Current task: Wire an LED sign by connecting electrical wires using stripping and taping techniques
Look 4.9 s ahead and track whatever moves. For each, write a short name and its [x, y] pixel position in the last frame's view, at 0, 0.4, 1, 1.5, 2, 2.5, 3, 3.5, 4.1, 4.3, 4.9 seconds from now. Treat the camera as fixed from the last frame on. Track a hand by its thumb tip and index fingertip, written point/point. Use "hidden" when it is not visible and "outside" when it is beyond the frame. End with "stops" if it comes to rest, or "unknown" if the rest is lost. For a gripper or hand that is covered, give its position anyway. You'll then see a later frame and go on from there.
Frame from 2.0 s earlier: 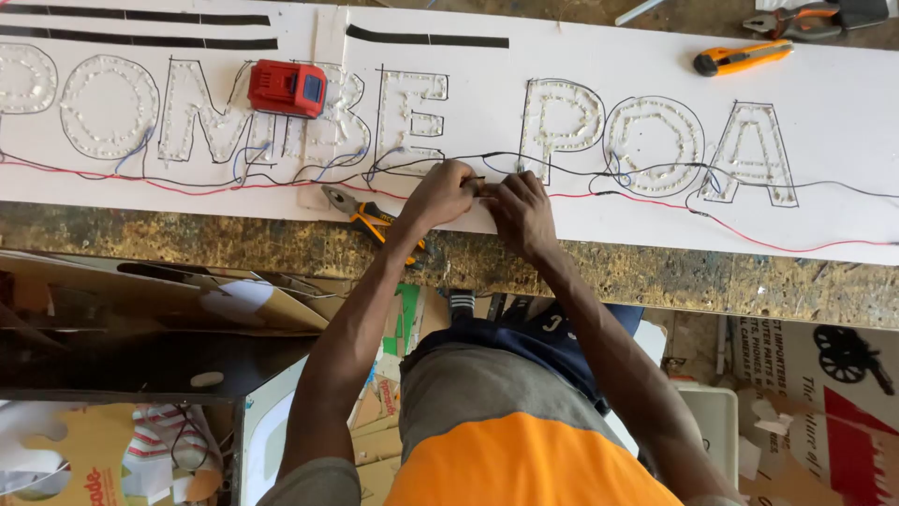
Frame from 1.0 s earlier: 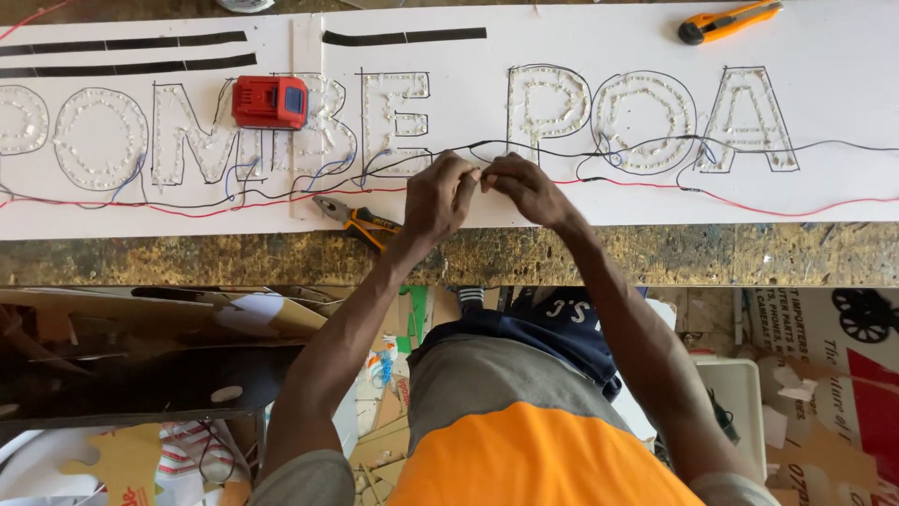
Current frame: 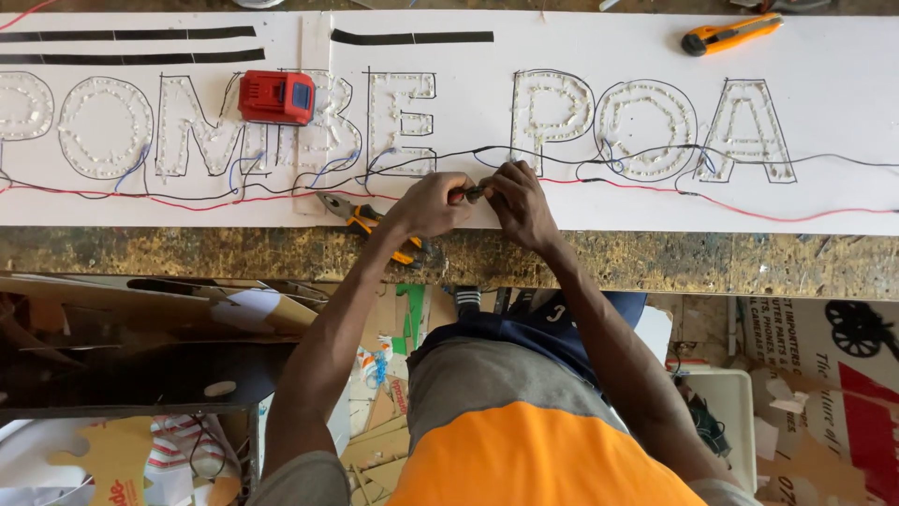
black electrical tape strip: [372, 38] [372, 38] [372, 38] [372, 38] [372, 38] [372, 38] [372, 38] [372, 38] [372, 38] [382, 38] [398, 55]
black electrical tape strip: [472, 193] [481, 189] [481, 187] [475, 195] [501, 193] [526, 191] [549, 190] [515, 190] [469, 190] stops
long red wire: [475, 193] [477, 190] [480, 189] [474, 196] [488, 197] [502, 199] [511, 200] [422, 200] stops
long black wire: [396, 166] [396, 166] [396, 166] [396, 166] [482, 156] [488, 185] [484, 196] [495, 171] [375, 149] stops
left hand: [465, 205]/[469, 205] [472, 185]/[470, 192] [471, 195]/[472, 194] [469, 197]/[462, 202] [475, 169]/[486, 141] [473, 196]/[485, 192] [475, 204]/[481, 203] [475, 189]/[488, 181] [345, 36]/[325, 7] [345, 41]/[337, 22] [382, 101]/[383, 95]
right hand: [485, 191]/[483, 195] [486, 189]/[482, 197] [483, 192]/[478, 192] [484, 197]/[479, 200] [512, 161]/[502, 150] [545, 189]/[530, 191] [550, 185]/[554, 186] [550, 192]/[530, 180] [413, 88]/[408, 65] [409, 92]/[405, 71] [419, 89]/[417, 73]

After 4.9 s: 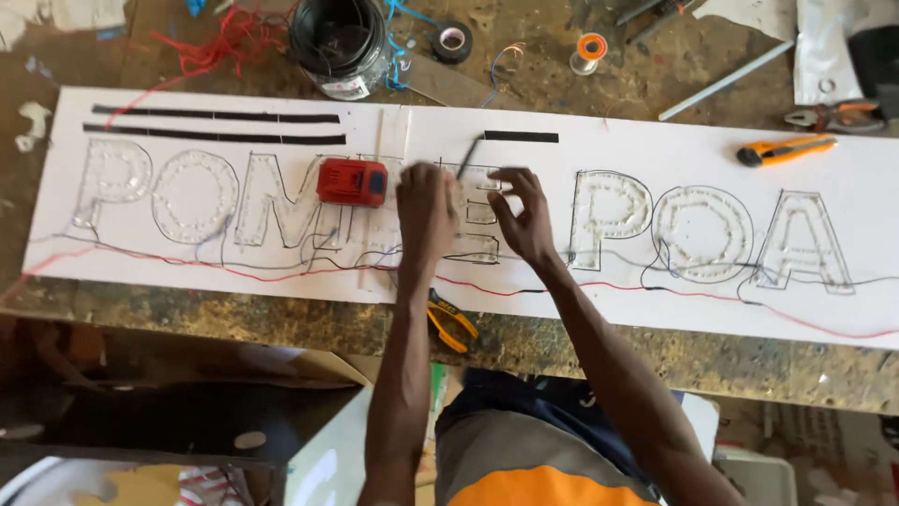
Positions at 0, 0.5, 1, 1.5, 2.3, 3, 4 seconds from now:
orange and black pliers: [444, 318] [444, 318] [444, 318] [442, 308] [564, 189] stops
black electrical tape strip: [468, 157] [473, 317] [484, 316] [496, 320] [542, 259] [441, 288] [405, 262]
long black wire: [457, 256] [457, 256] [457, 256] [457, 256] [441, 256] [429, 256] [407, 263]
left hand: [446, 193]/[449, 190] [480, 296]/[478, 298] [401, 275]/[404, 250] [423, 325]/[438, 298] [510, 200]/[511, 184] [426, 266]/[424, 251] [396, 266]/[399, 237]
right hand: [488, 193]/[486, 177] [497, 274]/[481, 309] [485, 298]/[480, 307] [503, 295]/[498, 306] [541, 269]/[527, 269] [444, 284]/[437, 287] [411, 266]/[409, 266]

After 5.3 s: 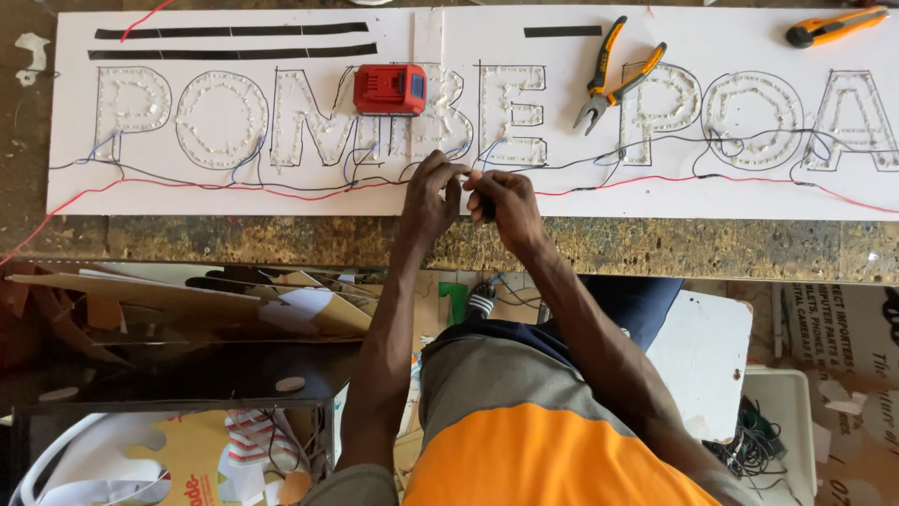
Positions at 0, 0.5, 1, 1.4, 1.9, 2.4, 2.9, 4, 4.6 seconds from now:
black electrical tape strip: [482, 200] [485, 169] [483, 159] [454, 138] [457, 154] [464, 159] [478, 149] [463, 159] [483, 168]
left hand: [454, 178]/[471, 173] [458, 171]/[460, 165] [464, 170]/[473, 164] [466, 167]/[466, 168] [473, 178]/[472, 185] [462, 159]/[476, 173] [469, 165]/[475, 169] [474, 168]/[479, 162] [468, 156]/[482, 154]
right hand: [474, 171]/[467, 187] [460, 145]/[458, 159] [472, 142]/[464, 155] [491, 102]/[481, 102] [478, 167]/[466, 151] [465, 168]/[464, 162] [476, 139]/[472, 140] [478, 152]/[495, 84] [487, 157]/[477, 161]

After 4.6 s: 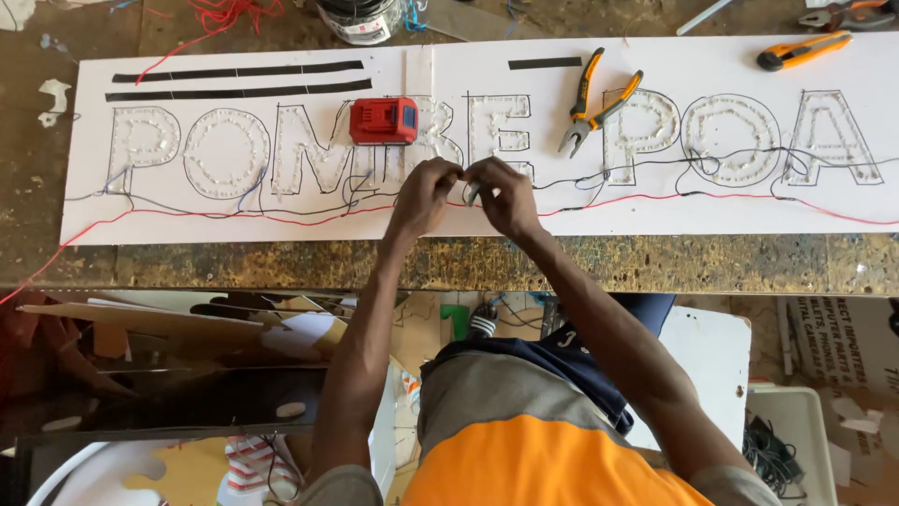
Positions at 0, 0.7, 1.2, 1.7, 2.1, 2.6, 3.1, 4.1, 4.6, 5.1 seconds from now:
black electrical tape strip: [471, 190] [471, 162] [478, 187] [481, 179] [472, 170] [474, 158] [469, 192] [464, 169] [467, 188] [472, 171]
left hand: [456, 179]/[469, 177] [469, 184]/[475, 179] [467, 185]/[471, 196] [472, 190]/[482, 188] [469, 194]/[477, 185] [474, 190]/[478, 181] [463, 194]/[469, 190] [463, 157]/[454, 158] [467, 193]/[467, 195] [462, 179]/[470, 173]
right hand: [474, 180]/[464, 183] [472, 158]/[468, 160] [481, 183]/[467, 145] [480, 165]/[475, 170] [478, 165]/[470, 162] [469, 167]/[480, 125] [477, 181]/[471, 163] [474, 175]/[472, 175] [474, 176]/[467, 169] [477, 173]/[465, 166]

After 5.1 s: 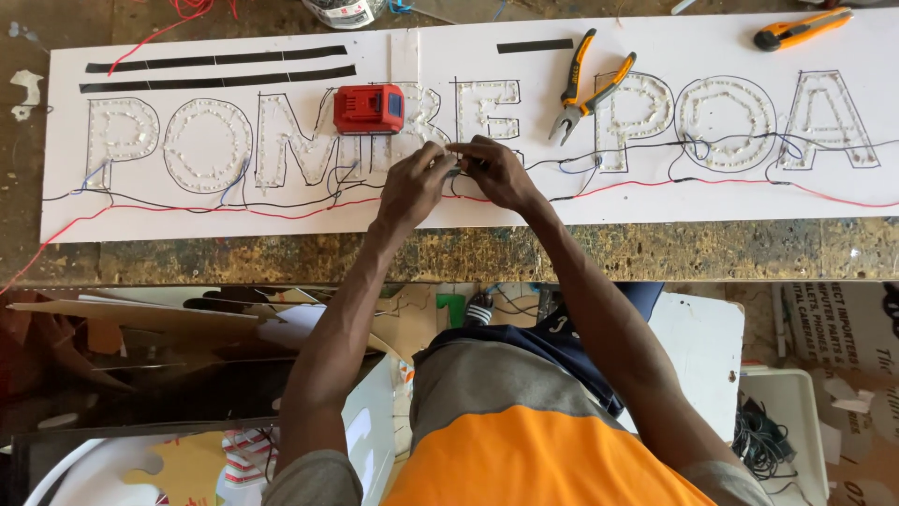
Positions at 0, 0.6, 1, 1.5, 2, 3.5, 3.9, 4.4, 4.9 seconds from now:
black electrical tape strip: [458, 159] [445, 160] [441, 138] [446, 163] [454, 165] [452, 169] stops
left hand: [447, 166]/[456, 161] [445, 159]/[440, 174] [439, 152]/[440, 168] [430, 168]/[439, 139] [445, 162]/[458, 157] [442, 168]/[445, 156] [447, 174]/[446, 172] [431, 169]/[438, 162] [443, 167]/[447, 168]
right hand: [462, 160]/[450, 153] [457, 173]/[454, 163] [453, 166]/[446, 158] [454, 164]/[444, 166] [458, 158]/[455, 171] [453, 169]/[455, 174] [452, 169]/[453, 175] [452, 168]/[449, 170] [449, 164]/[453, 180]

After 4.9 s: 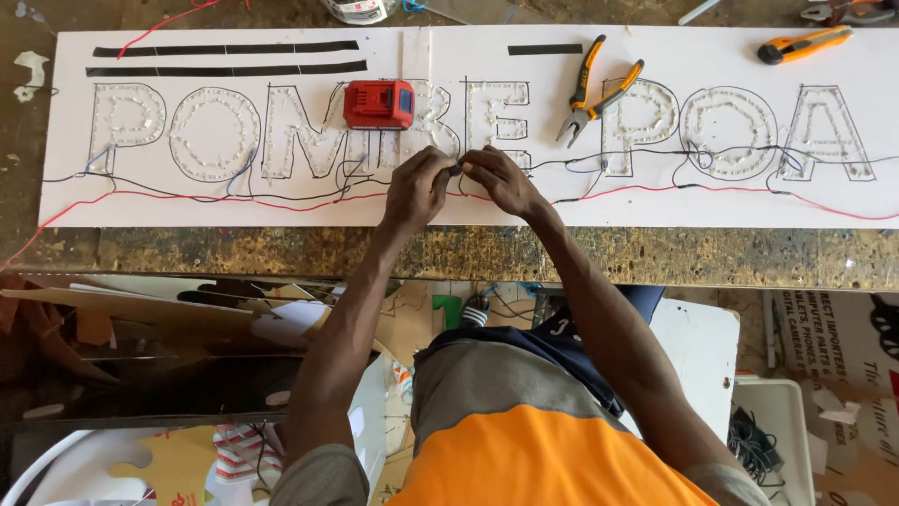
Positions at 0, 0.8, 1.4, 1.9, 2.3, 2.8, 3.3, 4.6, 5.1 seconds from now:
long black wire: [459, 166] [457, 167] [451, 170] [458, 166] [454, 163] [456, 169] [457, 165] [459, 167] [437, 170]
left hand: [453, 167]/[457, 168] [449, 173]/[457, 165] [439, 186]/[445, 183] [451, 167]/[458, 166] [447, 166]/[443, 154] [451, 184]/[452, 175] [452, 164]/[449, 175] [452, 168]/[451, 178] [535, 85]/[537, 83]
right hand: [460, 164]/[463, 179] [458, 171]/[461, 180] [455, 172]/[453, 171] [457, 170]/[461, 179] [456, 171]/[456, 175] [460, 167]/[459, 171] [459, 165]/[464, 177] [466, 173]/[461, 170] [577, 78]/[581, 56]

